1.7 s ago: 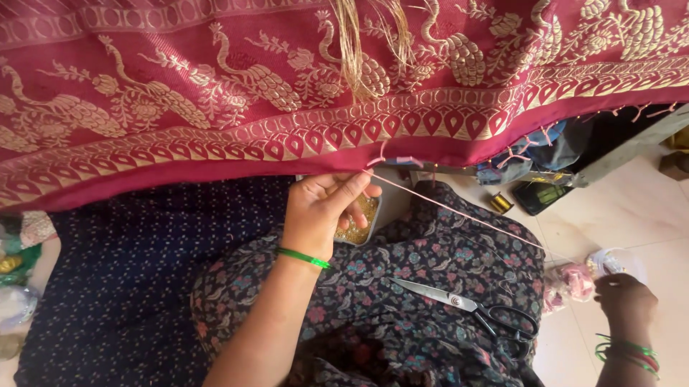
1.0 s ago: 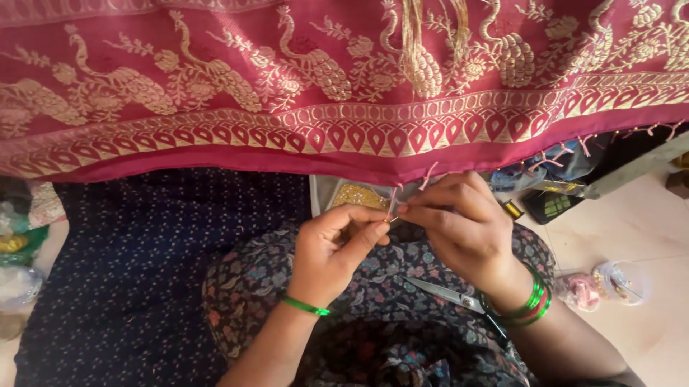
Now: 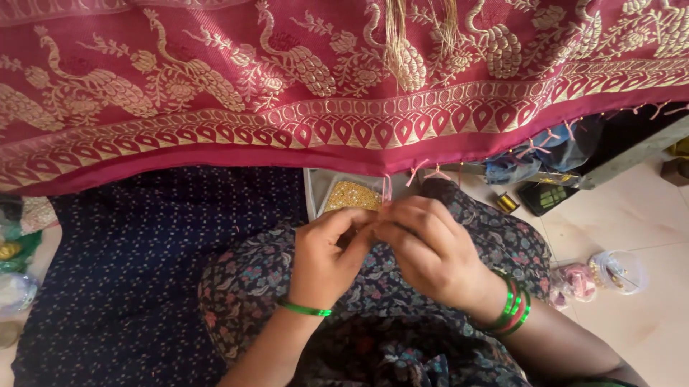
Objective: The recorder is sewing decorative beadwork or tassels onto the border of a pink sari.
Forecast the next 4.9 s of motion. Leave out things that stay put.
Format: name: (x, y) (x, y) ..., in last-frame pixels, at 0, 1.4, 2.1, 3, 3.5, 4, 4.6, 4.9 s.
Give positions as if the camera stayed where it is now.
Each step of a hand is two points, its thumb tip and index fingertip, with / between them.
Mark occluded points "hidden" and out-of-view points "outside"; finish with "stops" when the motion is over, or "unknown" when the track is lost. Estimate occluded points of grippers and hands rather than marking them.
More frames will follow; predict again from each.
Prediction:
light pink thread: (386, 196) (402, 226) (396, 200) (392, 203) (396, 202) (403, 203) (398, 203) (401, 217)
left hand: (375, 224)/(374, 214) (361, 192)/(373, 193) (385, 199)/(392, 186) (386, 207)/(382, 203) (380, 212)/(377, 212) (396, 214)/(396, 206) (388, 219)/(394, 199) (383, 215)/(385, 206)
right hand: (399, 240)/(382, 232) (383, 192)/(376, 185) (415, 196)/(408, 187) (406, 210)/(399, 196) (421, 198)/(411, 198) (423, 221)/(412, 213) (424, 221)/(410, 211) (419, 191)/(416, 175)

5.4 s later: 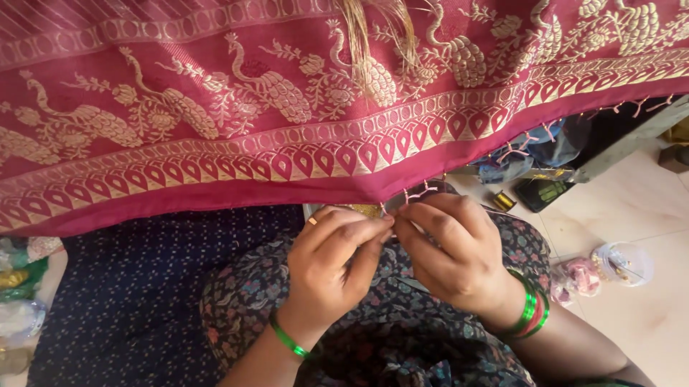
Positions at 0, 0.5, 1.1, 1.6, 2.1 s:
light pink thread: (388, 216) (392, 223) (368, 196) (385, 211) (381, 206)
left hand: (383, 230)/(384, 222) (383, 223)/(386, 211) (365, 209)/(361, 201) (375, 213)/(370, 208) (361, 209)/(361, 211)
right hand: (413, 241)/(397, 218) (423, 226)/(400, 211) (383, 209)/(371, 194) (393, 218)/(392, 201) (410, 206)/(400, 205)

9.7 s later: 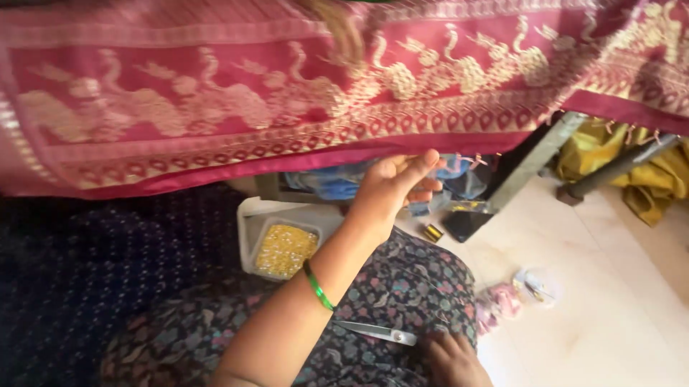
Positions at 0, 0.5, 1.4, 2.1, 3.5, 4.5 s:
black-handled scissors: (409, 339) (452, 339) (457, 282) (400, 306) stops
light pink thread: (452, 185) (444, 175) (412, 190) (403, 266) (313, 271) (340, 279)
left hand: (428, 158)/(437, 164) (428, 157)/(430, 153) (390, 170)/(391, 165) (350, 292)/(351, 288) (277, 298)/(271, 298) (283, 249)/(282, 251)
right hand: (431, 358)/(425, 341) (481, 376)/(480, 352) (472, 326)/(484, 299) (469, 233)/(457, 226) (382, 285)/(377, 274) (405, 280)/(404, 275)

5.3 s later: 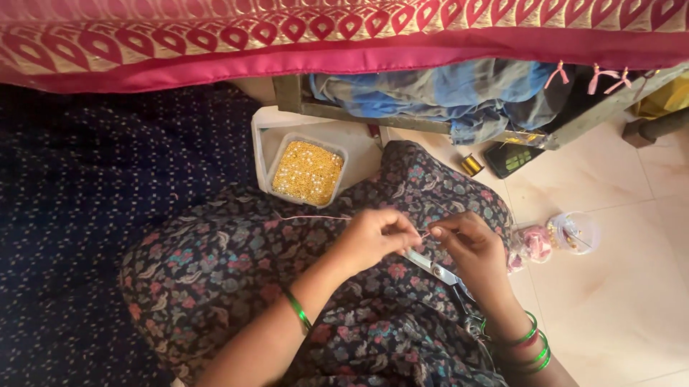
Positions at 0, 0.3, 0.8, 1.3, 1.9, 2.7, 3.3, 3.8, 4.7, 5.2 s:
light pink thread: (339, 218) (411, 231) stops
sewing needle with dark thread: hidden hidden hidden hidden (410, 253) (415, 249) (401, 243) (399, 250) (426, 257) (564, 134)
left hand: (415, 240)/(416, 238) (393, 241)/(392, 241) (399, 248)/(397, 245) (400, 245)/(399, 242) (390, 241)/(390, 242) (386, 244)/(389, 245) (382, 242)/(391, 243) (382, 244)/(390, 244) (421, 270)/(415, 269) (461, 64)/(457, 88)
right hand: (438, 233)/(436, 229) (470, 228)/(492, 200) unknown

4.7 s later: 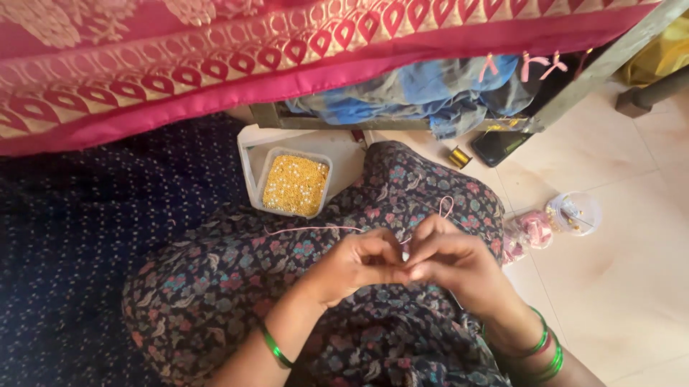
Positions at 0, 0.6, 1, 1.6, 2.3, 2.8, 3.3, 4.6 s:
pink sari with gold peacock border: (269, 54) (269, 54) (298, 18) (277, 30) (266, 18) (266, 14) (289, 4) (289, 4)
sewing needle with dark thread: (407, 266) (522, 128) (438, 109) (426, 113) (422, 148) (425, 226) (440, 210) (424, 180)
left hand: (404, 280)/(398, 279) (406, 77)/(408, 100) (420, 106)/(419, 113) (411, 111)/(418, 114) (399, 105)/(409, 121) (409, 117)/(416, 110) (416, 113)/(425, 109) (416, 199)/(419, 188)
right hand: (413, 275)/(411, 267) (553, 123)/(539, 122) (455, 109)/(453, 100) (431, 117)/(438, 107) (436, 145)/(437, 152) (435, 234)/(434, 229) (449, 221)/(446, 210) (456, 191)/(431, 177)

